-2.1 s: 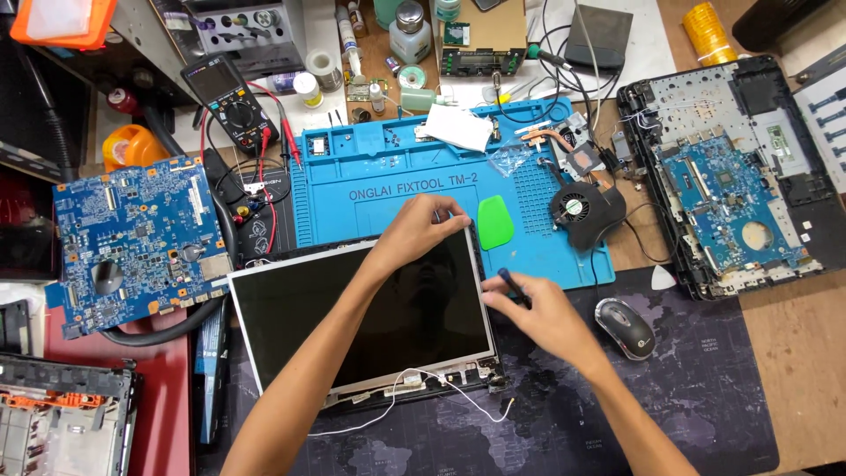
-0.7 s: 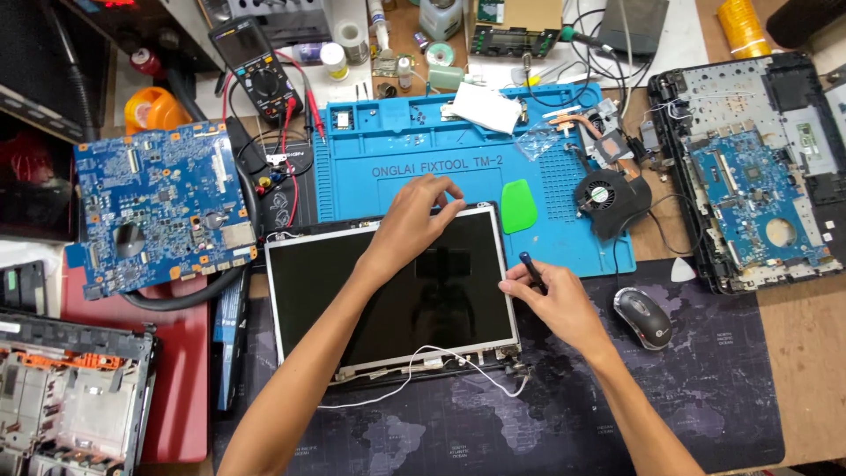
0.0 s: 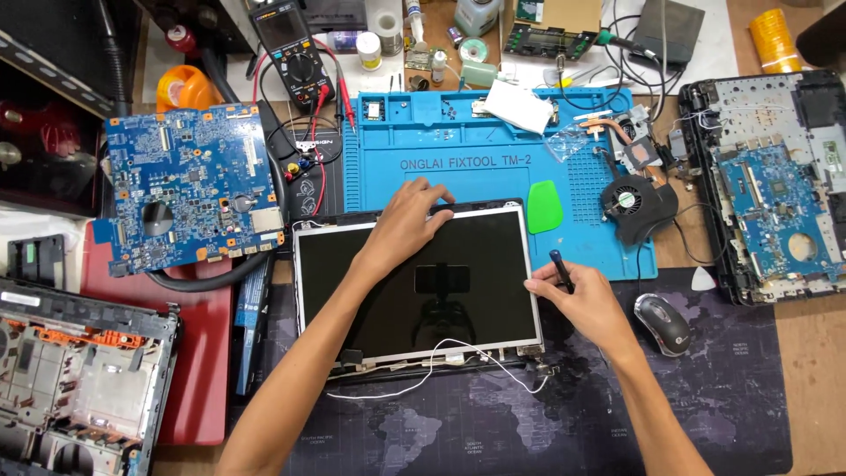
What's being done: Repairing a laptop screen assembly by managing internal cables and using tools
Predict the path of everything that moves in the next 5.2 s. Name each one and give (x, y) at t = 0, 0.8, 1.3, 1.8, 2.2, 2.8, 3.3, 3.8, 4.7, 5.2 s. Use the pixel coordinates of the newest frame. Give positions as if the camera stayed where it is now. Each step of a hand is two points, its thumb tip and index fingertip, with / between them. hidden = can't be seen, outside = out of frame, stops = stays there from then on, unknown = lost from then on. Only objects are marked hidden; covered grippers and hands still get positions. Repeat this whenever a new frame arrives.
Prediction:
laptop screen assembly: (416, 291) (411, 290) (411, 292) (412, 293) (454, 256) (457, 236) (478, 250) (457, 247) (444, 241) (447, 238)
dark precision screwdriver: (564, 275) (563, 271) (558, 271) (573, 275) (633, 274) (578, 248) (569, 184) (502, 147) (449, 134) (342, 137)
left hand: (448, 216)/(451, 206) (457, 209)/(460, 202) (473, 210)/(468, 209) (487, 205)/(478, 215) (435, 141)/(434, 148) (346, 183)/(354, 196) (362, 265)/(370, 260) (364, 314)/(384, 317) (328, 276)/(332, 259) (336, 252)/(328, 229)
right hand: (532, 285)/(532, 280) (534, 278)/(539, 270) (533, 282)/(536, 268) (545, 279)/(538, 279) (621, 233)/(594, 243) (547, 250)/(556, 262) (527, 215)/(569, 209) (478, 192)/(491, 166) (427, 170)/(440, 134) (337, 149)/(338, 134)

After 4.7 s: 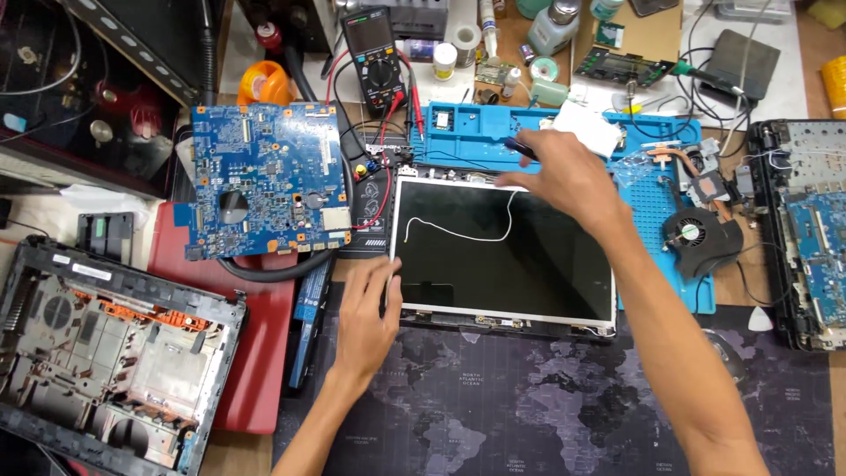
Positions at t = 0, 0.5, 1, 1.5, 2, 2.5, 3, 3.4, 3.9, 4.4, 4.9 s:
dark precision screwdriver: (526, 151) (414, 142) (413, 146) (412, 150) (538, 150) (621, 138) (615, 137) (618, 136) (627, 133) (636, 128) (571, 168)
left hand: (397, 278)/(402, 262) (401, 254)/(394, 231) (399, 255)/(393, 230) (400, 258)/(395, 230) (405, 231)/(396, 232) (492, 165)/(491, 163) (515, 114)/(522, 110) (520, 109)/(527, 112) (511, 114)/(525, 104) (562, 140)/(559, 145) (549, 167)/(549, 175)
right hand: (500, 184)/(515, 150) (408, 153)/(409, 139) (413, 153)/(401, 141) (425, 162)/(409, 149) (533, 159)/(519, 129) (607, 137)/(618, 127) (607, 133)/(608, 127) (609, 135)/(609, 129) (617, 134)/(616, 127) (628, 124)/(630, 119) (558, 176)/(556, 164)

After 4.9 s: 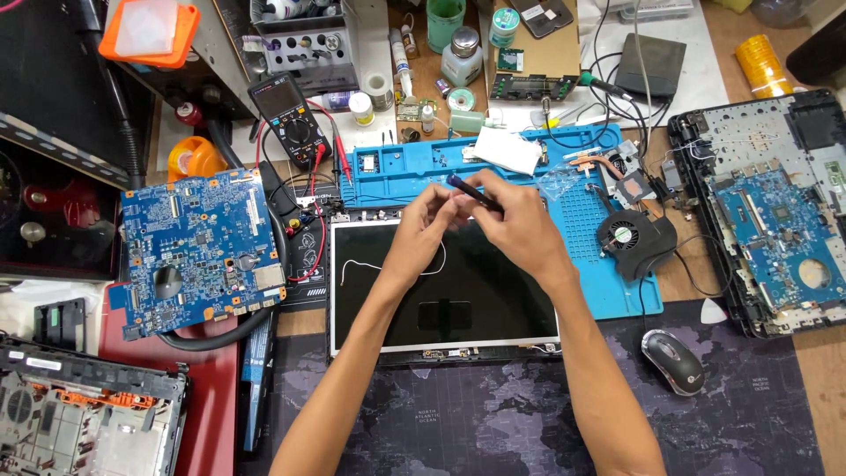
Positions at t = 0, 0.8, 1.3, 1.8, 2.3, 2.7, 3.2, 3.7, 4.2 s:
dark precision screwdriver: (478, 196) (488, 206) (583, 219) (573, 227) (558, 213) (567, 209) (557, 214) (570, 266) (576, 261)
left hand: (459, 198)/(463, 204) (465, 209)/(474, 212) (514, 239)/(529, 232) (521, 244)/(533, 236) (509, 238)/(521, 232) (492, 238)/(501, 228) (475, 238)/(473, 248) (397, 258)/(399, 264) (363, 285)/(358, 275)
right hand: (467, 206)/(464, 194) (484, 214)/(486, 212) (581, 232)/(588, 222) (582, 240)/(586, 228) (565, 228)/(569, 218) (569, 221)/(574, 214) (555, 225)/(556, 233) (562, 267)/(562, 260) (564, 264)/(558, 257)

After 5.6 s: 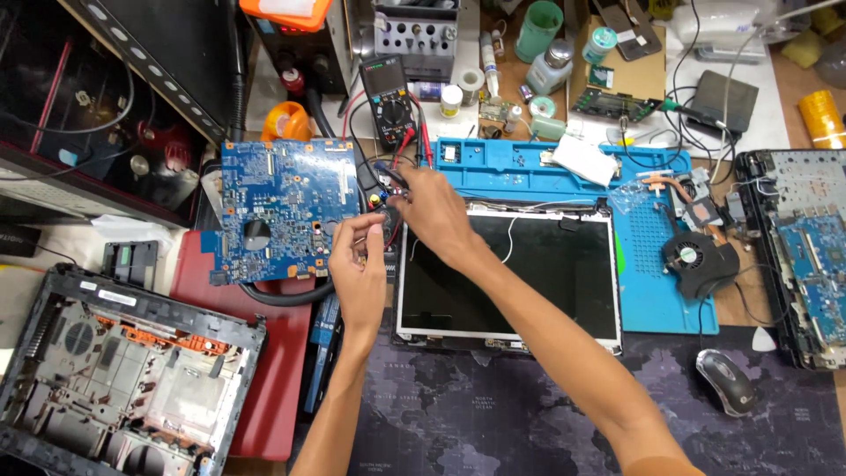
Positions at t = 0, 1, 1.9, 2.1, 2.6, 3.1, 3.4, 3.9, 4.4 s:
dark precision screwdriver: (397, 201) (415, 212) (550, 261) (596, 251) (613, 230) (616, 222) (614, 220) (609, 219) (612, 203)
long metal hinge bracket: hidden (375, 179) (454, 214) (470, 229) (470, 287) (513, 335) (521, 338) (528, 340) (559, 340)
left hand: (374, 227)/(384, 217) (382, 221)/(394, 212) (473, 232)/(474, 227) (500, 241)/(501, 235) (542, 269)/(543, 264) (563, 283)/(567, 285) (557, 282)/(566, 287) (553, 283)/(564, 290) (564, 283)/(582, 283)
right hand: (392, 204)/(394, 187) (403, 212)/(409, 214) (528, 265)/(524, 260) (556, 257)/(544, 237) (572, 238)/(565, 218) (571, 235)/(568, 215) (569, 234)/(565, 218) (569, 233)/(560, 222) (582, 226)/(573, 220)

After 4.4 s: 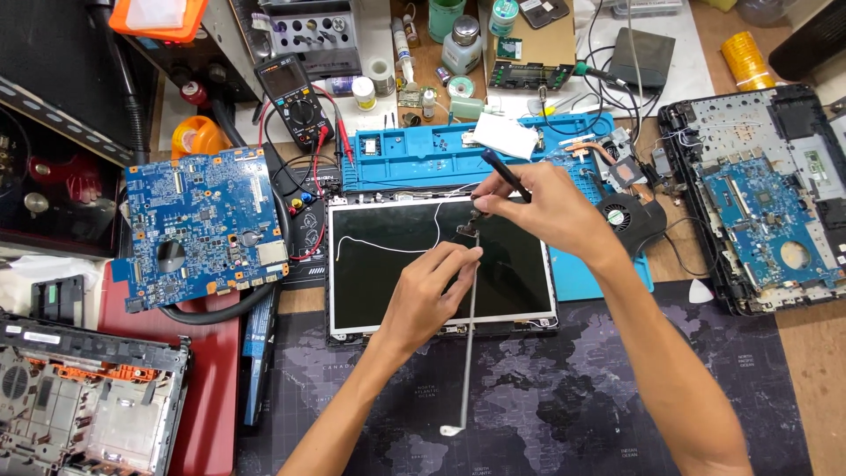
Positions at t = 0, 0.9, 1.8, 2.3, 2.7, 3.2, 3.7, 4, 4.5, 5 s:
dark precision screwdriver: (509, 177) (547, 146) (573, 138) (559, 142) (539, 145) (531, 148) (535, 146) (542, 150) (570, 276) (566, 310)
long metal hinge bracket: (472, 321) (546, 250) stops
left hand: (471, 264)/(485, 262) (538, 301)/(541, 278) (536, 233)/(539, 214) (536, 230)/(535, 203) (526, 228)/(524, 210) (531, 230)/(545, 205) (531, 230)/(544, 209) (530, 230)/(544, 207) (532, 227)/(544, 202) (533, 227)/(548, 201)
right hand: (484, 204)/(475, 199) (540, 167)/(538, 169) (565, 161)/(558, 160) (549, 165)/(543, 164) (537, 162)/(535, 163) (534, 161)/(530, 163) (537, 164)/(533, 163) (538, 168)/(534, 159) (563, 285)/(560, 271) (551, 319)/(550, 284)

